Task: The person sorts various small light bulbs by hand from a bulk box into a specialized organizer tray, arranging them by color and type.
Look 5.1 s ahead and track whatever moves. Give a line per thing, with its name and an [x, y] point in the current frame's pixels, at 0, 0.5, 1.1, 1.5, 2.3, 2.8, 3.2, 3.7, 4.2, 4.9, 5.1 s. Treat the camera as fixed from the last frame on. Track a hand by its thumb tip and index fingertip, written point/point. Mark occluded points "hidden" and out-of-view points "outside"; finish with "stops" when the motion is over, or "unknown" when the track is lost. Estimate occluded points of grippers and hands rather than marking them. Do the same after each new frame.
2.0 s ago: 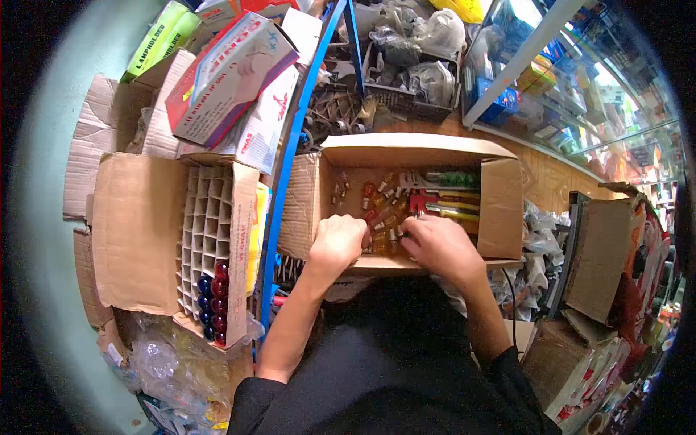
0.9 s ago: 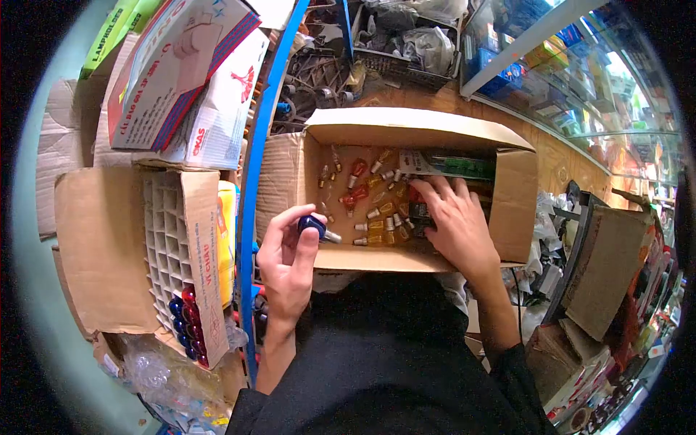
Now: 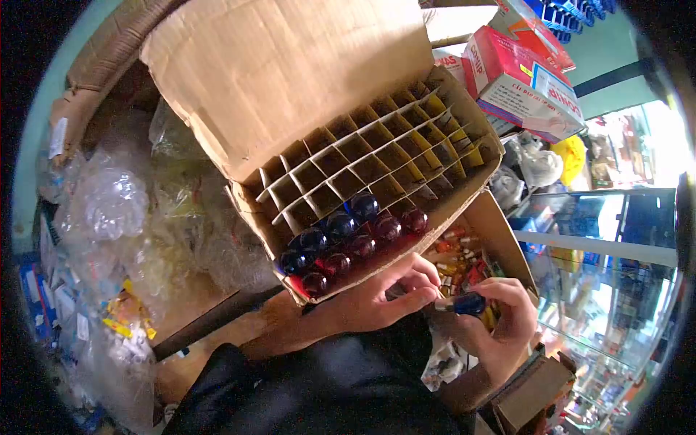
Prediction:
blue light bulb: [468, 304] [485, 243] [391, 192] stops
orange light bulb: [460, 249] [460, 249] [460, 249] [460, 249] [460, 249] [460, 249] [460, 249] [468, 279] [480, 353] [267, 234] [275, 238]
orange light bulb: [440, 245] [440, 245] [440, 245] [440, 245] [440, 245] [440, 245] [440, 245] [449, 243] [459, 240] [327, 204] [302, 220]
left hand: [433, 296]/[431, 282] [405, 286]/[416, 263] [391, 237]/[406, 238] [393, 255]/[407, 254] [405, 271]/[421, 267] [461, 277]/[468, 267] [468, 253]/[475, 238] [447, 252]/[458, 242] [489, 362]/[515, 329] [267, 257]/[268, 213] [273, 260]/[270, 217]
right hand: [450, 322]/[481, 291] [462, 261]/[514, 224] [392, 207]/[400, 175] [393, 221]/[402, 179] [480, 294]/[481, 288] [468, 297]/[470, 290] [473, 301]/[482, 294] [464, 257]/[464, 254] [458, 259]/[462, 260] [329, 239]/[329, 187] [311, 243]/[307, 207]

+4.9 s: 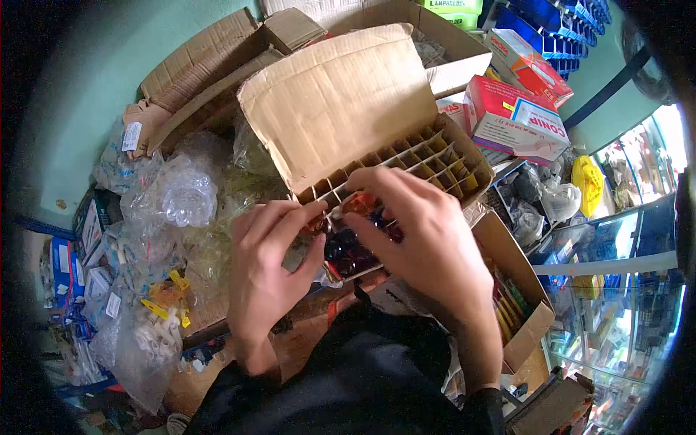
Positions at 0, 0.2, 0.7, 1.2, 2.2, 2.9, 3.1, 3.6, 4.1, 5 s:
orange light bulb: [359, 203] [341, 218] stops
orange light bulb: [470, 254] [470, 254] [470, 254] [468, 256] [377, 202] [366, 205] [363, 206] [356, 208] stops
left hand: [315, 240]/[320, 207] [318, 244]/[321, 211] [320, 230]/[318, 218] [314, 219]/[309, 208] [292, 217]/[297, 206] [299, 211]/[295, 200] [301, 208]/[297, 197] [434, 329]/[431, 313] [450, 294]/[453, 281] [472, 290]/[478, 274]
right hand: [359, 219]/[360, 187] [347, 229]/[346, 205] [355, 234]/[362, 224] [481, 265]/[479, 254] [383, 210]/[393, 186] [354, 213]/[361, 202] [356, 216]/[363, 209] [467, 264]/[474, 252] [473, 301]/[472, 296] [470, 299]/[478, 289]

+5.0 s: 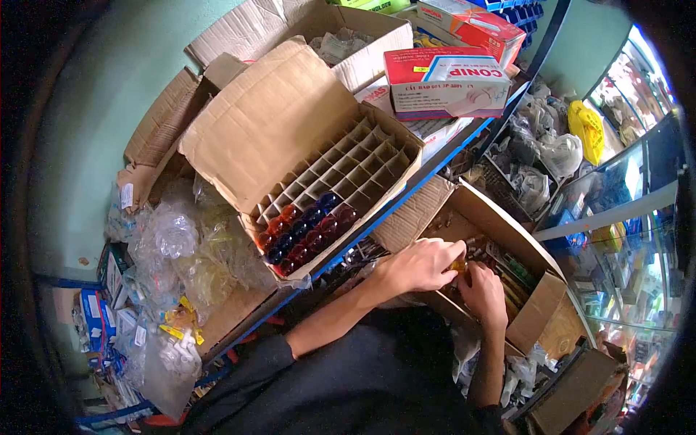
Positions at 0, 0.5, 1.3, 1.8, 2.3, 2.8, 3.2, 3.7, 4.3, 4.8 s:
yellow light bulb: [458, 264] [442, 275] [463, 274] [276, 269] [251, 220] [256, 220] stops
yellow light bulb: hidden hidden hidden [472, 229] [277, 195] [267, 214] stops
left hand: [452, 271]/[455, 252] [441, 276]/[436, 267] [461, 282]/[481, 258] [293, 281]/[263, 244] [252, 231]/[237, 206] [241, 230]/[234, 215] [405, 314]/[415, 309] [444, 282]/[445, 270] [465, 277]/[471, 266] [243, 217]/[232, 194]
right hand: [461, 280]/[468, 268] [462, 282]/[466, 270] [470, 275]/[474, 263] [475, 240]/[481, 220] [266, 203]/[260, 187] [260, 227]/[262, 208] [433, 221]/[438, 206] [471, 297]/[475, 284] [470, 283]/[473, 271] [443, 246]/[465, 220]

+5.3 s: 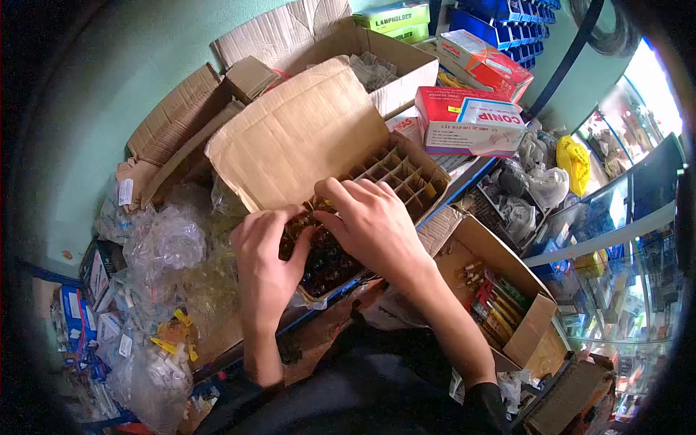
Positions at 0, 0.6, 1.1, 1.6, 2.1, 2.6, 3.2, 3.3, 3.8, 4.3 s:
yellow light bulb: [296, 222] [304, 219] [310, 217] stops
yellow light bulb: hidden hidden hidden hidden [456, 299] [312, 188] [331, 200] [338, 197] stops
yellow light bulb: hidden hidden hidden hidden hidden hidden [482, 274] [503, 263] [369, 174] [362, 189]
left hand: [305, 231]/[298, 209] [404, 359]/[390, 348] [474, 278]/[479, 264] [456, 278]/[464, 270] [468, 293]/[469, 289] [328, 201]/[325, 179] [339, 208]/[339, 182] [317, 209]/[321, 188] [374, 322]/[383, 325] [391, 310]/[403, 312]
right hand: [320, 215]/[330, 196] [342, 227]/[358, 214] [489, 289]/[492, 280] [473, 297]/[473, 289] [471, 300]/[476, 282] [469, 294]/[475, 277] [478, 278]/[487, 274] [493, 256]/[501, 254] [363, 183]/[366, 161] [357, 200]/[357, 185]

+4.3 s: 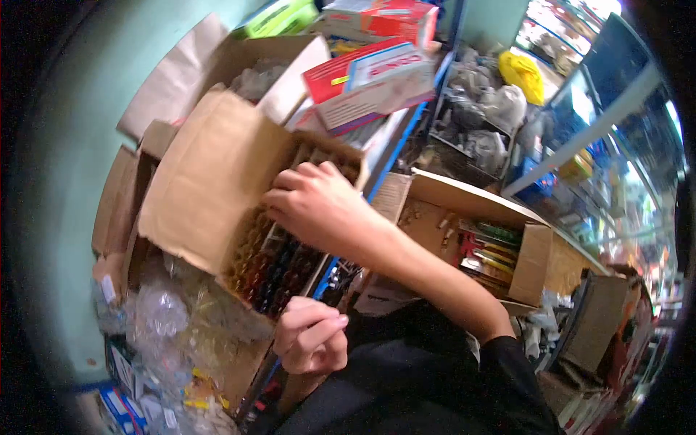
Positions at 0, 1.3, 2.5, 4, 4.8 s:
yellow light bulb: hidden [459, 222] [231, 214] [293, 180] [293, 180]
yellow light bulb: hidden hidden [280, 174] [304, 167] [304, 167]
left hand: [337, 316]/[343, 318] [476, 238]/[463, 204] [242, 212]/[221, 205] [436, 278]/[447, 267] [427, 272]/[423, 266]
right hand: [278, 216]/[275, 200] [451, 245]/[452, 243] [282, 188]/[278, 154] [466, 212]/[465, 205] [451, 277]/[449, 276]

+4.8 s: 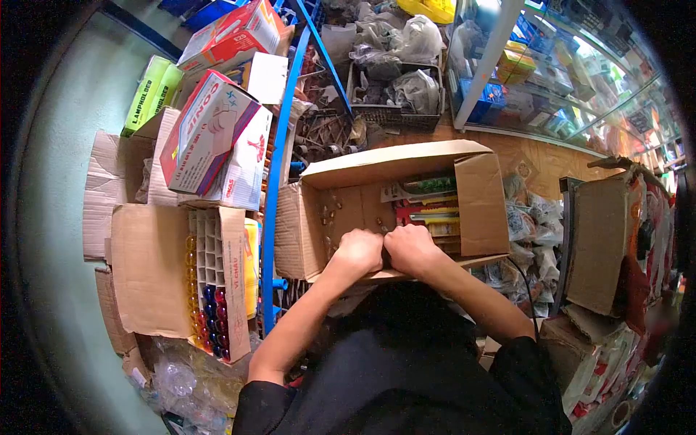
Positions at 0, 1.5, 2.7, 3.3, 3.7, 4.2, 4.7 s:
yellow light bulb: hidden [172, 229] [189, 223] stops
yellow light bulb: hidden [199, 181] [191, 201] [190, 213] stops
left hand: [372, 257]/[369, 252] [172, 240]/[159, 221] [265, 344]/[257, 333] [345, 233]/[353, 212] [338, 237]/[339, 237] [340, 251]/[339, 252] [347, 261]/[340, 257]
right hand: [399, 253]/[398, 252] [174, 218]/[161, 194] [182, 224]/[171, 210] [404, 229]/[405, 225] [391, 230]/[391, 230] [393, 230]/[397, 229] [391, 229]/[402, 223]

